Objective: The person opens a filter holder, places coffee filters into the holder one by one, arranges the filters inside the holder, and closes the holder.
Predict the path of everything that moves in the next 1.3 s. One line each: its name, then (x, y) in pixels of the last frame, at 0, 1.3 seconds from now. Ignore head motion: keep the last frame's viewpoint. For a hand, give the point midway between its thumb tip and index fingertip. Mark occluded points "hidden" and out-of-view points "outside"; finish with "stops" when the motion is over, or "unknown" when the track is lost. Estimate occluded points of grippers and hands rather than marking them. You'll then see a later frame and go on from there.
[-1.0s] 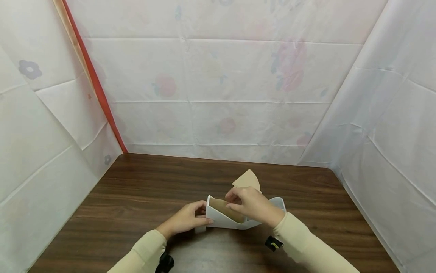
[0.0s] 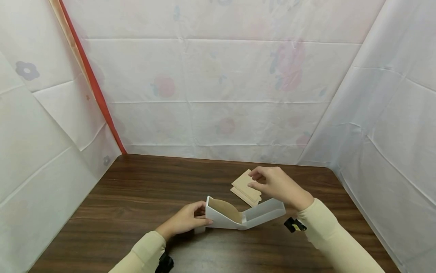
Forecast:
right hand: (243, 181) (257, 178)

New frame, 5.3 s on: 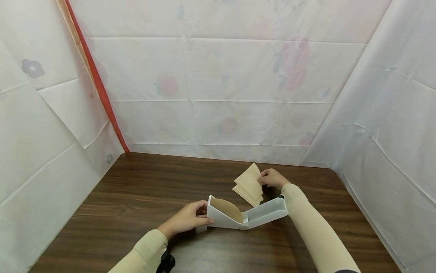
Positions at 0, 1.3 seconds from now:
right hand: (254, 181) (256, 173)

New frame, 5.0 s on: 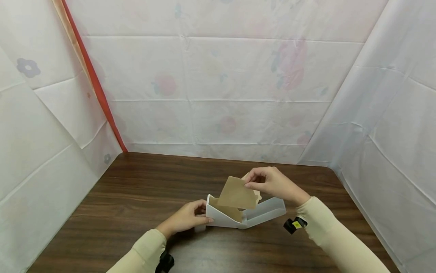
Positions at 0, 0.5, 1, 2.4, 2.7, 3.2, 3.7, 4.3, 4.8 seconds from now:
brown paper coffee filter: (237, 194) (233, 201) (230, 204) (227, 211) stops
right hand: (240, 186) (233, 193) (228, 198) (225, 208) (224, 210) (225, 207) (226, 202) (237, 188) (242, 185)

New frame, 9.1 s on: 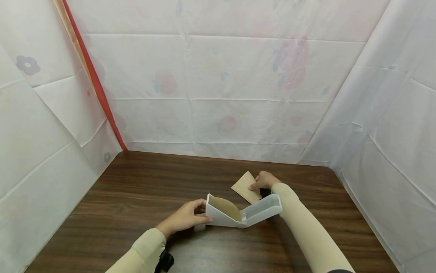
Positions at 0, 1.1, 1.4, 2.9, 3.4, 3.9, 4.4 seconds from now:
right hand: (248, 186) (250, 185) (252, 184) (253, 183) (252, 178) stops

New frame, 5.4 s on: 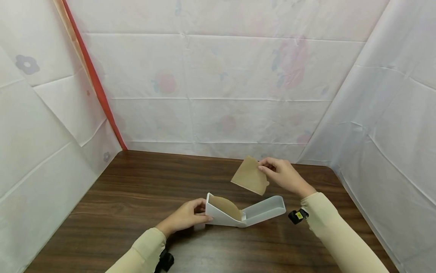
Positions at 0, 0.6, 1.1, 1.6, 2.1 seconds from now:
brown paper coffee filter: (250, 177) (248, 177) (245, 180) (237, 186) (234, 193)
right hand: (253, 168) (252, 168) (248, 171) (240, 178) (233, 183)

